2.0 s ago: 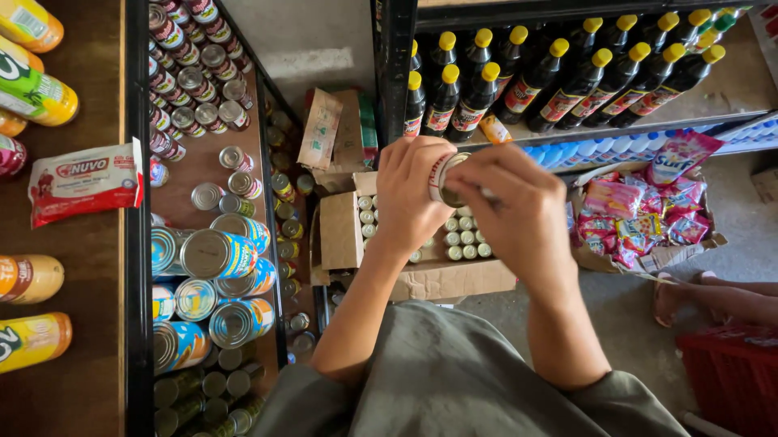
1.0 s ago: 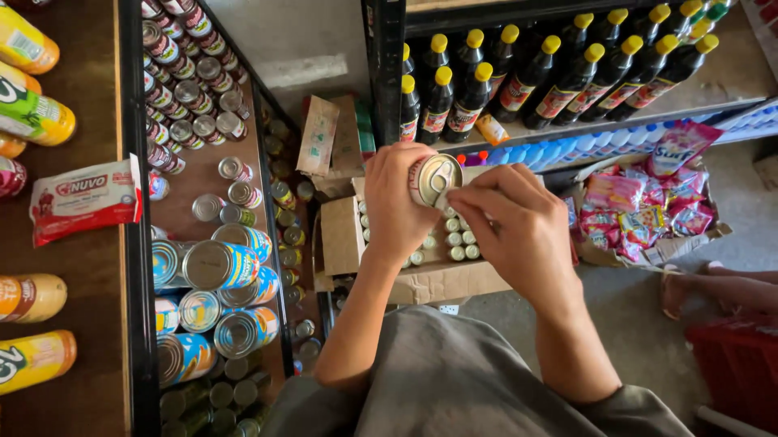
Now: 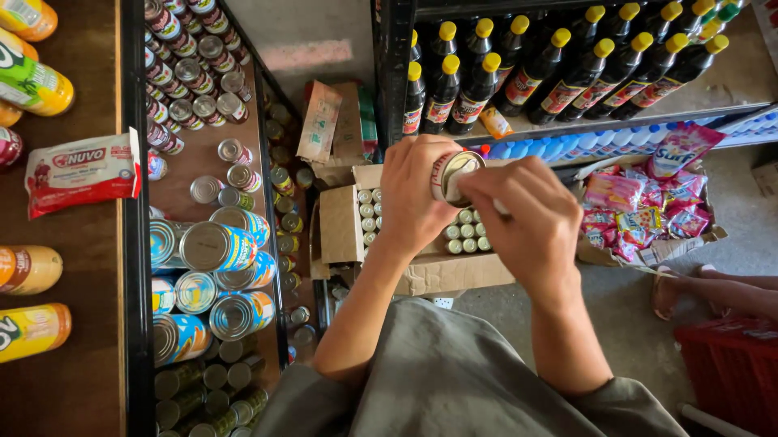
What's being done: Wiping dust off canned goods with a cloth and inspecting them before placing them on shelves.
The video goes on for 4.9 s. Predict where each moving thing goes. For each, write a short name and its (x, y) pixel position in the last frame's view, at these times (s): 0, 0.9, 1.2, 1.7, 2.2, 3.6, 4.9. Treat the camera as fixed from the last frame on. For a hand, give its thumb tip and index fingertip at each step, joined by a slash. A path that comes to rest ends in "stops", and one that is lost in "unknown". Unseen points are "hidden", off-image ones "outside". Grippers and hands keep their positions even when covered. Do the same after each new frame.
white-labelled pull-tab tuna can: (455, 177) (431, 161) (434, 159) (436, 180) (440, 186) (423, 168) (424, 170)
white wiping cloth: (464, 185) (494, 184) (482, 156) (449, 133) (455, 130) (459, 179) (434, 190)
left hand: (480, 172)/(455, 152) (481, 176)/(436, 121) (428, 147)/(439, 134) (411, 151)/(436, 147) (431, 152)/(449, 149) (414, 153)/(422, 157) (410, 149)/(413, 160)
right hand: (465, 176)/(462, 185) (517, 164)/(488, 151) (492, 170)/(479, 141) (431, 221)/(427, 152) (453, 222)/(449, 143) (462, 183)/(451, 179) (436, 202)/(433, 179)

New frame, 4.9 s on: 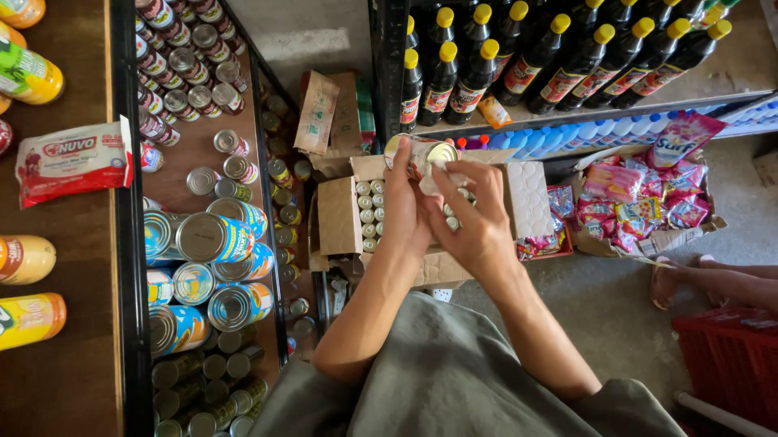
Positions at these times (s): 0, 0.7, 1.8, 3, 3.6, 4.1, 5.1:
white wiping cloth: (433, 182) (441, 162) (430, 168) (418, 161) (431, 153) (419, 153) (419, 172)
left hand: (409, 139)/(412, 150) (411, 140)/(414, 149) (410, 126)/(415, 141) (412, 123)/(420, 133) (405, 130)/(415, 136) stops
right hand: (435, 194)/(432, 170) (455, 161)/(446, 163) (445, 165)/(438, 171) (430, 163)/(425, 168) (441, 159)/(436, 163) (435, 155)/(430, 157) (438, 174)/(430, 177)

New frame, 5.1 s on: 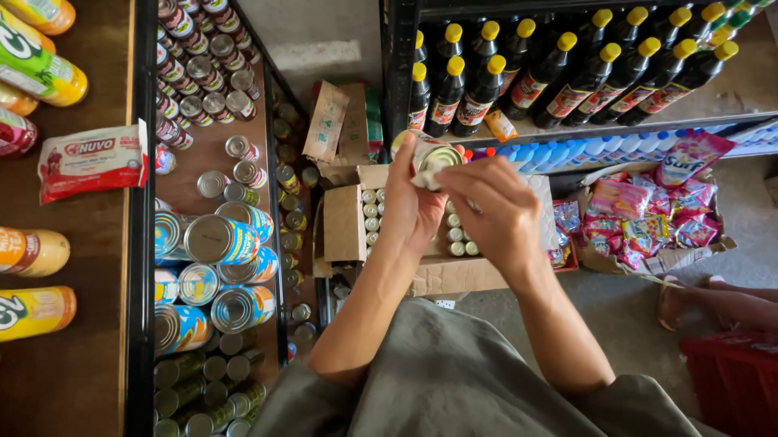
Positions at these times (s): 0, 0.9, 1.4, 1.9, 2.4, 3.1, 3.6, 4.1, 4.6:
white-labelled pull-tab tuna can: (429, 158) (472, 156) (462, 158) (446, 159) (438, 162) (425, 159) (427, 166) (425, 151) (437, 168)
white wiping cloth: (427, 177) (464, 178) (457, 175) (439, 179) (430, 178) (413, 195) (437, 167) (475, 178) (459, 197)
left hand: (414, 138)/(421, 148) (459, 131)/(471, 144) (446, 137)/(452, 149) (429, 139)/(440, 146) (420, 146)/(430, 160) (411, 140)/(429, 147) (410, 144)/(424, 150) (435, 143)/(417, 138) (427, 147)/(451, 140)
right hand: (445, 180)/(437, 182) (477, 177)/(470, 183) (476, 172)/(470, 180) (456, 178)/(452, 183) (443, 179)/(440, 186) (429, 193)/(422, 199) (455, 169)/(450, 173) (486, 186)/(471, 183) (458, 202)/(448, 201)

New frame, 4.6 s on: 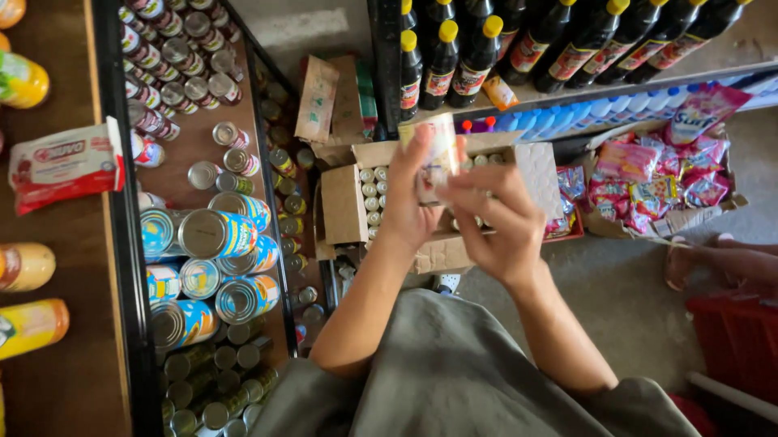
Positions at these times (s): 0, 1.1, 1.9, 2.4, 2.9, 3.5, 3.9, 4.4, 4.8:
white-labelled pull-tab tuna can: (432, 158) (460, 153) (439, 147) hidden hidden hidden hidden hidden hidden
white wiping cloth: (452, 189) (485, 161) (460, 151) (446, 146) (476, 104) hidden hidden hidden (466, 35)
white-labelled pull-tab tuna can: hidden hidden hidden hidden hidden (385, 6) (385, 6) outside outside
left hand: (420, 136)/(446, 128) (478, 166)/(466, 133) (430, 165)/(441, 137) (435, 148)/(434, 129) (464, 118)/(462, 94) (432, 132)/(414, 102) (445, 118)/(404, 99) (445, 82)/(414, 65) (431, 82)/(426, 71)
right hand: (452, 194)/(441, 194) (484, 163)/(487, 156) (450, 159)/(442, 143) (452, 155)/(446, 134) (491, 113)/(476, 113) (445, 156)/(451, 155) (465, 190)/(468, 190) (452, 157)/(456, 154) (467, 66)/(455, 38)

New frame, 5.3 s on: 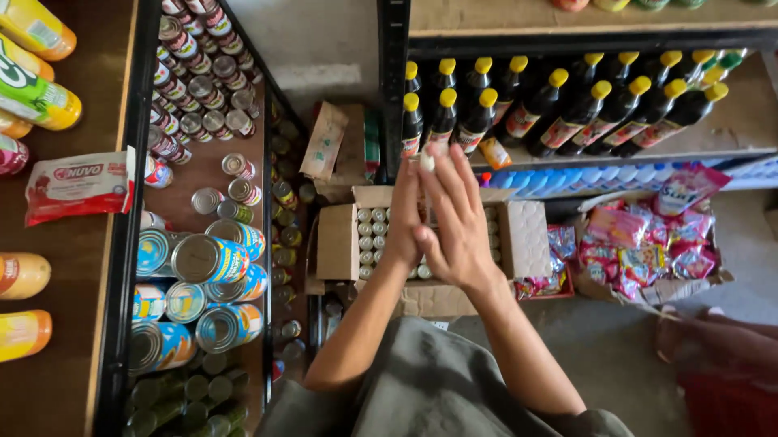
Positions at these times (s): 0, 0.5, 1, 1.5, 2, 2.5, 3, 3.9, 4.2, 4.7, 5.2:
white wiping cloth: (428, 161) (407, 200) (403, 216) (416, 182) (421, 167) (408, 183) (405, 202) (411, 196) (405, 212) (403, 207) (412, 188)
white-labelled pull-tab tuna can: (424, 185) (393, 224) (311, 260) hidden hidden hidden hidden hidden hidden hidden hidden
left hand: (419, 166)/(435, 146) (399, 164)/(420, 154) (375, 185)/(408, 163) (392, 175)/(415, 162) (400, 167)/(422, 168) (397, 163)/(418, 169) (389, 170)/(410, 167) (402, 169)/(420, 180) (398, 172)/(418, 175) (398, 165)/(433, 168) (395, 177)/(417, 182)
right hand: (416, 236)/(421, 168) (414, 270)/(404, 202) (405, 284)/(397, 224) (412, 251)/(402, 184) (411, 250)/(410, 171) (403, 265)/(401, 192) (401, 285)/(397, 211) (408, 273)/(405, 204) (402, 291)/(399, 218) (403, 281)/(398, 216) (414, 267)/(408, 197)

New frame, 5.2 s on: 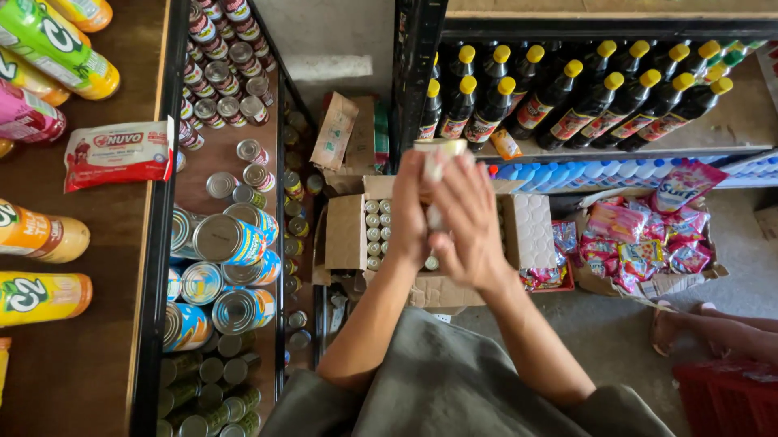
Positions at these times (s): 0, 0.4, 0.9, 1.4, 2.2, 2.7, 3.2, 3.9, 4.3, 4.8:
white wiping cloth: (434, 168) (427, 179) (440, 149) (441, 157) (437, 149) (434, 161) (427, 178) (445, 143) (447, 149) (437, 141)
left hand: (415, 159)/(435, 164) (421, 154)/(435, 161) (425, 156)/(443, 164) (431, 151)/(457, 157) (429, 146)/(458, 154) (423, 155)/(446, 168) (417, 152)/(437, 162) (428, 153)/(452, 152) (431, 149)/(453, 141) (420, 147)/(442, 149)
right hand: (434, 245)/(428, 176) (428, 253)/(420, 185) (435, 228)/(429, 155) (437, 239)/(430, 162) (435, 227)/(426, 158) (436, 237)/(427, 168) (430, 251)/(420, 186) (443, 215)/(435, 148) (447, 221)/(438, 153) (438, 223)/(427, 151)

